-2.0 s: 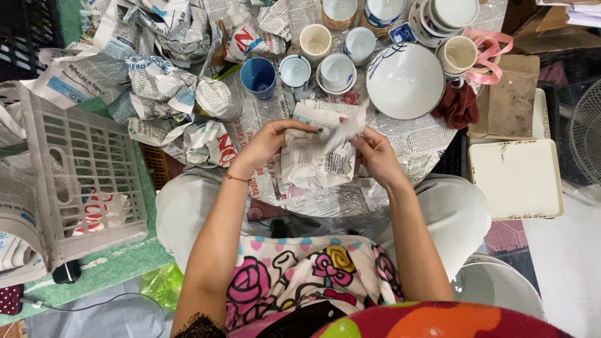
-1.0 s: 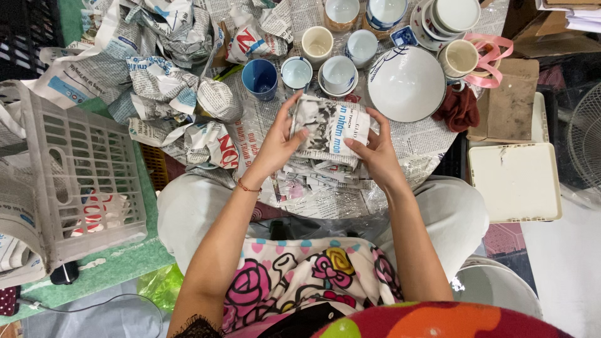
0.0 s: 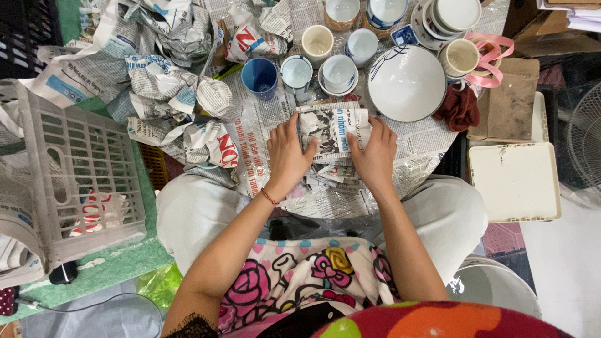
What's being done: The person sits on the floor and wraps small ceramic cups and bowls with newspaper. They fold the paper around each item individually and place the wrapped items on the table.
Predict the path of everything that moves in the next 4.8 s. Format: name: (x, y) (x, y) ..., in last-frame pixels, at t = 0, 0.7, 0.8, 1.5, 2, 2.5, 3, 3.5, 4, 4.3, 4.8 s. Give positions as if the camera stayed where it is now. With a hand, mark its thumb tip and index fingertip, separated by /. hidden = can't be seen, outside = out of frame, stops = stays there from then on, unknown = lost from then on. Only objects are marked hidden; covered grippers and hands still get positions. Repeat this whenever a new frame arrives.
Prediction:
stack of folded newspaper pieces: (332, 131) (335, 136) (335, 135) (316, 143) (311, 141) (312, 149) (313, 149) (327, 143) (324, 146) (324, 150) (318, 143)
left hand: (315, 142)/(294, 113) (330, 157)/(302, 130) (319, 149)/(295, 124) (326, 166)/(334, 134) (346, 182)/(324, 145) (315, 196)/(315, 152) (328, 198)/(313, 147) (315, 201)/(284, 128) (297, 148)/(296, 133) (282, 167)/(286, 129) (319, 148)/(314, 135)
right hand: (349, 135)/(372, 118) (348, 127)/(364, 116) (346, 130)/(362, 120) (337, 150)/(340, 123) (331, 138)/(334, 112) (311, 148)/(333, 123) (316, 146)/(330, 126) (334, 149)/(347, 125) (327, 160)/(330, 142) (325, 157)/(332, 145) (342, 141)/(360, 121)

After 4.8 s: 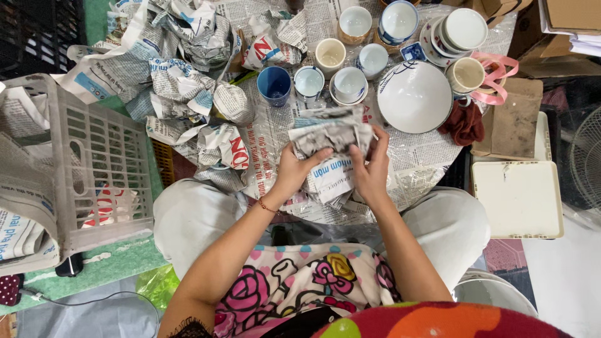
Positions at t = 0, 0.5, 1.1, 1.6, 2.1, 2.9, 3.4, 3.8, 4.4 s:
stack of folded newspaper pieces: (329, 148) (329, 146) (320, 142) (317, 136) (319, 137) (319, 145) (319, 143) (316, 145) (314, 148)
left hand: (329, 153)/(325, 141) (325, 149)/(327, 138) (296, 134)/(315, 131) (293, 128)/(309, 122) (303, 133)/(306, 130) (296, 143)/(310, 142) (293, 139)/(306, 138) (287, 138)/(306, 134) (287, 137)/(307, 133)
right hand: (353, 147)/(370, 129) (349, 144)/(362, 134) (352, 142)/(352, 145) (338, 149)/(346, 148) (347, 146)/(362, 127) (333, 157)/(348, 145) (334, 153)/(348, 148) (328, 158)/(348, 149) (335, 163)/(339, 148)

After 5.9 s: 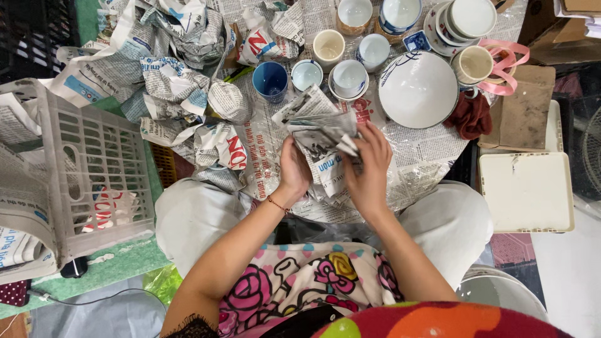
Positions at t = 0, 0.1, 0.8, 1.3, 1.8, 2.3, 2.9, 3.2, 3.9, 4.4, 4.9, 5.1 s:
stack of folded newspaper pieces: (321, 143) (316, 142) (323, 148) (343, 143) (342, 131) (350, 129) (335, 135) (272, 96) (287, 101) (331, 126) (275, 98) (279, 100)
folded newspaper piece with green and red print: hidden hidden hidden hidden hidden hidden hidden (324, 158) (389, 140) (335, 130) (281, 100) (286, 103)
left hand: (289, 137)/(307, 129) (283, 133)/(304, 134) (283, 136)/(302, 124) (333, 158)/(330, 143) (335, 161)/(300, 110) (329, 154)/(345, 154) (329, 163)/(324, 112) (281, 121)/(244, 78) (300, 134)/(280, 93) (330, 158)/(326, 144) (276, 113)/(231, 83) (276, 119)/(262, 94)
right hand: (345, 157)/(350, 140) (340, 162)/(341, 147) (340, 153)/(354, 121) (352, 151)/(365, 127) (351, 142)/(360, 135) (374, 135)/(367, 133) (349, 141)/(365, 107) (331, 165)/(348, 144) (389, 147)/(395, 122) (334, 147)/(352, 121) (323, 164)/(336, 151) (318, 172)/(333, 154)

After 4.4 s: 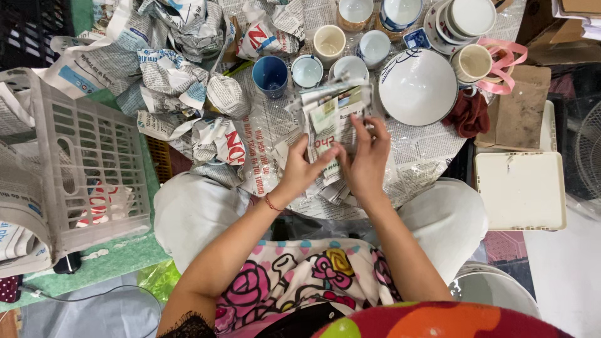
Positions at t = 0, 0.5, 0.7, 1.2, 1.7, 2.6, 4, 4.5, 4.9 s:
stack of folded newspaper pieces: (334, 122) (279, 92) (283, 95) (310, 113) (316, 114) (277, 99) (318, 119) (271, 92) (292, 99)
folded newspaper piece with green and red print: (338, 127) (285, 95) (290, 98) (310, 118) hidden hidden hidden hidden hidden
folded newspaper piece with plain text: (317, 167) (317, 167) (309, 170) (363, 127) (319, 123) (282, 105) hidden hidden hidden
folded newspaper piece with blue headline: hidden hidden hidden hidden hidden (333, 164) (320, 129) (278, 99) (299, 108)
folded newspaper piece with plain text: hidden hidden hidden hidden hidden hidden hidden (314, 159) (394, 121)
left hand: (332, 154)/(328, 141) (280, 108)/(235, 75) (279, 114)/(266, 88) (310, 132)/(304, 97) (311, 129)/(306, 125) (281, 109)/(222, 81) (304, 124)/(304, 125) (260, 105)/(258, 92) (286, 114)/(282, 100)
right hand: (337, 143)/(356, 118) (324, 160)/(339, 148) (319, 169)/(335, 151) (376, 144)/(419, 123) (346, 138)/(365, 117) (349, 169)/(357, 158) (339, 137)/(349, 119) (323, 167)/(338, 146) (399, 132)/(401, 123)

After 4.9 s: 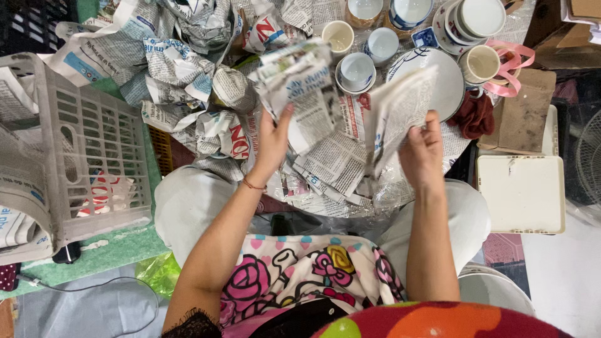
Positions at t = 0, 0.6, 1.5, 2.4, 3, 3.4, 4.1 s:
stack of folded newspaper pieces: (296, 94) (325, 115) (277, 89) (290, 91) (281, 92) (277, 90) (292, 97)
folded newspaper piece with plain text: (399, 117) (325, 121) (281, 95) hidden hidden hidden hidden
folded newspaper piece with plain text: (333, 164) (333, 164) (369, 143) (296, 96) (284, 96) (280, 95) (293, 104)
folded newspaper piece with photo and blue lettering: hidden hidden (328, 168) (328, 168) (337, 150) (333, 143) (380, 125)
left hand: (290, 109)/(286, 95) (322, 129)/(315, 116) (278, 103)/(270, 91) (289, 109)/(287, 98) (278, 107)/(273, 93) (274, 105)/(268, 91) (288, 112)/(285, 101)
right hand: (404, 129)/(406, 119) (353, 129)/(367, 124) (392, 123)/(383, 122) (355, 133)/(371, 121) (342, 154)/(357, 152) (332, 147)/(357, 134) (401, 121)/(400, 110)

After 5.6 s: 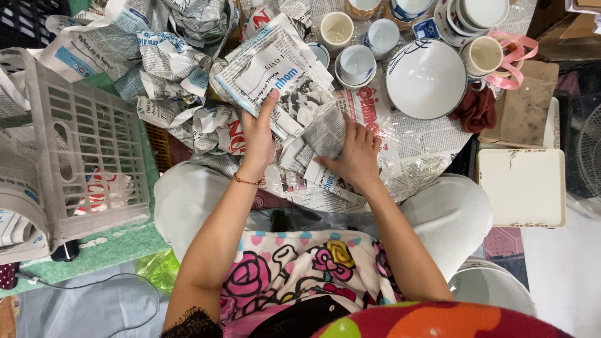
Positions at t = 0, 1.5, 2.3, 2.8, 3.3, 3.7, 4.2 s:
stack of folded newspaper pieces: (274, 80) (316, 99) (324, 97) (346, 112) (322, 96) (285, 80) (290, 79)
folded newspaper piece with blue headline: hidden hidden (395, 153) (355, 115) (330, 106) (292, 92) (299, 88)
small newspaper piece with plain text: hidden hidden hidden hidden (335, 179) (325, 167) (336, 166)
left hand: (273, 95)/(269, 81) (312, 116)/(315, 110) (319, 113)/(321, 109) (331, 144)/(335, 127) (314, 105)/(317, 98) (275, 93)/(275, 81) (279, 92)/(279, 79)
right hand: (320, 162)/(350, 114) (337, 224)/(349, 165) (396, 151)/(403, 128) (332, 154)/(349, 123) (371, 132)/(373, 120) (325, 177)/(343, 154) (344, 170)/(349, 148)

